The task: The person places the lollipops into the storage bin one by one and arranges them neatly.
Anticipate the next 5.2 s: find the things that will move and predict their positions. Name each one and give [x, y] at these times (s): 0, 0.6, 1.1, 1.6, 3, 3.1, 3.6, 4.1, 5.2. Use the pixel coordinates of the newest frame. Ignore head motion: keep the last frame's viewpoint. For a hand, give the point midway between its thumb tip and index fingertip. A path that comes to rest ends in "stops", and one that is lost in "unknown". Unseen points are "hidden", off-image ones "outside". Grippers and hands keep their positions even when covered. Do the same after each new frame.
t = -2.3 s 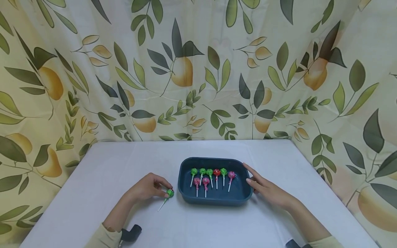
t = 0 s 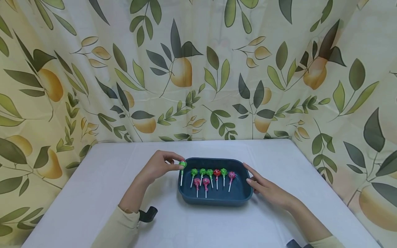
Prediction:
green lollipop: [182, 167] [196, 169] [211, 176] [216, 180] [216, 185] stops
left hand: [191, 164] [204, 166] [219, 173] [225, 177] [224, 181] [224, 181] [224, 181] [224, 179] [189, 172]

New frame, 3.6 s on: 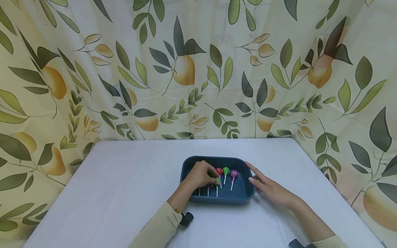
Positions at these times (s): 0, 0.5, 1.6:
left hand: [226, 180] [226, 178] [191, 170]

